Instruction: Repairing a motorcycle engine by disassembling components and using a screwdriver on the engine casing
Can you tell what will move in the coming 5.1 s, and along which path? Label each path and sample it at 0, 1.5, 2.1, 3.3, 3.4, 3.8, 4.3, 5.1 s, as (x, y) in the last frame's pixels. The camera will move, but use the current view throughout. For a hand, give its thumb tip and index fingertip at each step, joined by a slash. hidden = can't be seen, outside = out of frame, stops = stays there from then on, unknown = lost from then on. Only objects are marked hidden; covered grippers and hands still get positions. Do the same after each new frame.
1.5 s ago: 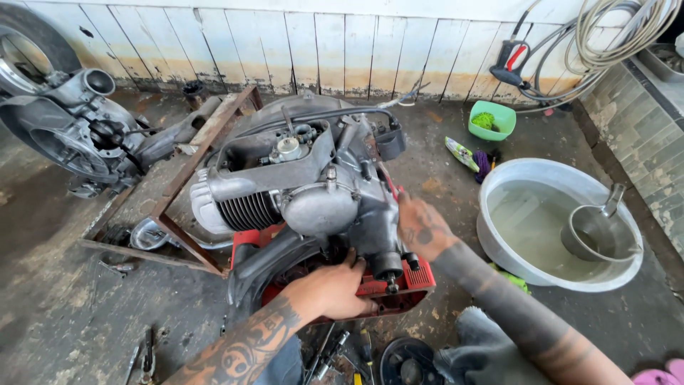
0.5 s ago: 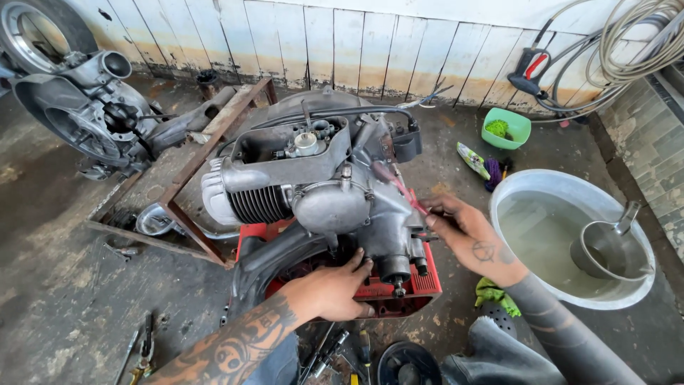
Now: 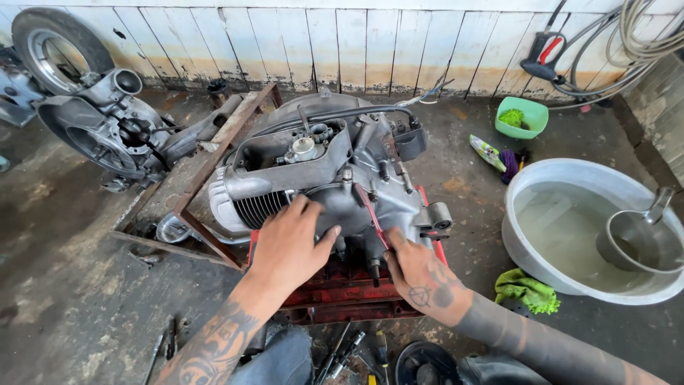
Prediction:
red-handled brush: (371, 214) (454, 313) outside hidden hidden hidden hidden hidden
long screwdriver with black and yellow handle: (384, 359) (384, 359) (384, 359) hidden hidden (482, 383) (464, 253) (427, 203)
left hand: (333, 237)/(321, 218) (324, 275)/(331, 216) (335, 272)/(335, 218) (342, 289)/(332, 228) (343, 289)/(332, 226) (343, 273)/(327, 205) (329, 225)/(325, 185) (357, 243)/(361, 213)
right hand: (388, 256)/(385, 243) (493, 341)/(484, 325) outside unknown

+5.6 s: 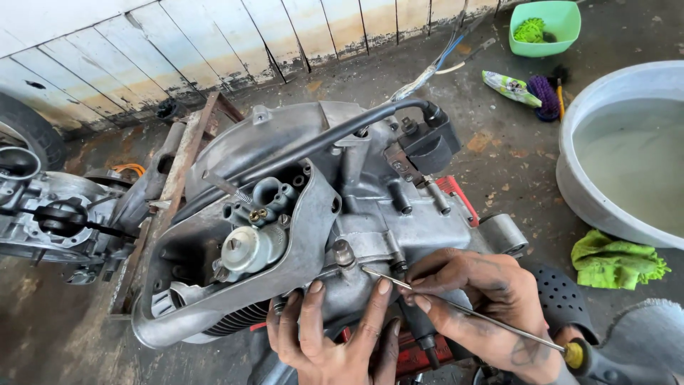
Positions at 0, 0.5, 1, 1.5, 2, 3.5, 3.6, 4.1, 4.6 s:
long screwdriver with black and yellow handle: (556, 348) (547, 365) (548, 359) (540, 362) (537, 360) (522, 351) (529, 339) (538, 349) (544, 358)
left hand: (399, 320)/(388, 285) (398, 325)/(386, 287) (399, 325)/(385, 285) (395, 323)/(382, 283) (397, 323)/(382, 284) (361, 308)/(327, 287) (361, 307)/(327, 286) (376, 308)/(325, 288) (324, 361)/(291, 330)
right hand: (415, 309)/(419, 300) (416, 316)/(414, 307) (415, 316)/(415, 307) (413, 316)/(413, 305) (414, 314)/(413, 303) (402, 301)/(400, 289) (403, 297)/(401, 288) (412, 298)/(411, 288) (415, 297)/(413, 287)

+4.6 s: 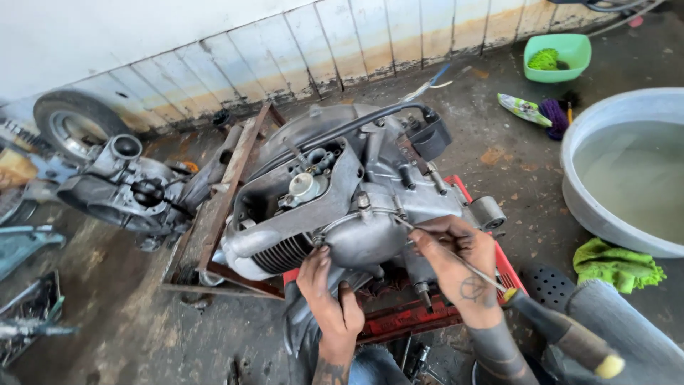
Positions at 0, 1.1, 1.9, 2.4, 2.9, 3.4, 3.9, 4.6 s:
long screwdriver with black and yellow handle: (511, 295) (535, 311) (483, 336) (476, 339) (479, 335) (486, 320) (467, 329) (465, 319)
left hand: (347, 287)/(327, 256) (348, 297)/(349, 238) (394, 323)/(369, 247) stops
right hand: (415, 240)/(414, 234) (427, 229)/(422, 235) (417, 248)/(420, 250) (413, 257)/(417, 254) (410, 248)/(411, 257) (416, 242)/(417, 253) (408, 245)/(413, 258) (408, 244)/(414, 251)

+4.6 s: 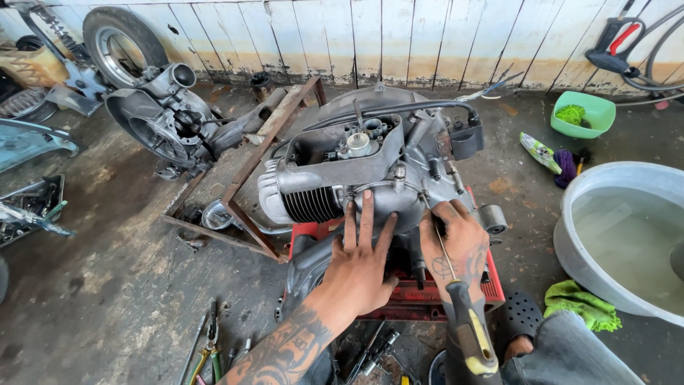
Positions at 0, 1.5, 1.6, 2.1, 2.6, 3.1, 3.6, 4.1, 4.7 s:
long screwdriver with black and yellow handle: (456, 284) (468, 278) (470, 277) (462, 279) (464, 278) (457, 281) (477, 286) (466, 294) (464, 284)

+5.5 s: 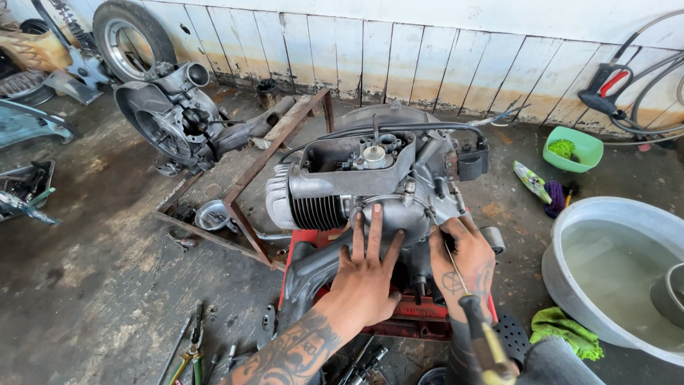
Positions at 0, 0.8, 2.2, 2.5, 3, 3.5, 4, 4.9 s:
long screwdriver with black and yellow handle: (468, 296) (470, 298) (477, 297) (480, 295) (471, 300) (471, 299) (474, 307) (488, 309)
left hand: (393, 293)/(396, 229) (393, 293)/(395, 230) (392, 295)/(394, 232) (392, 296)/(392, 232) (392, 296)/(393, 232) (392, 296)/(393, 233) (395, 296)/(399, 236) (399, 281)/(416, 239)

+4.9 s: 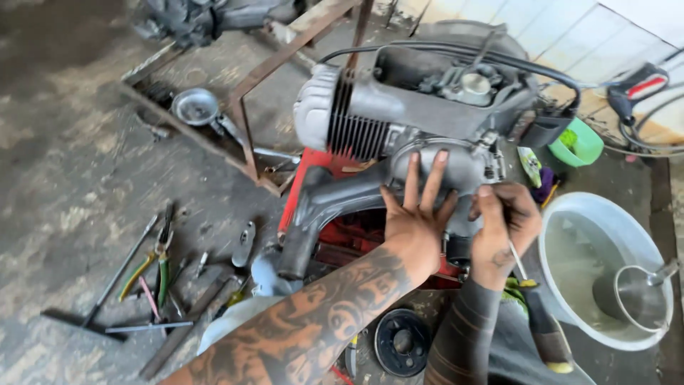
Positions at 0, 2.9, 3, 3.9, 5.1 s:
long screwdriver with black and yellow handle: (528, 284) (569, 311) (562, 308) (525, 253) (495, 267)
right hand: (487, 186)/(486, 198) (510, 220)/(506, 224) (508, 221)/(505, 224) (481, 174)/(485, 180) (475, 180)/(476, 189)

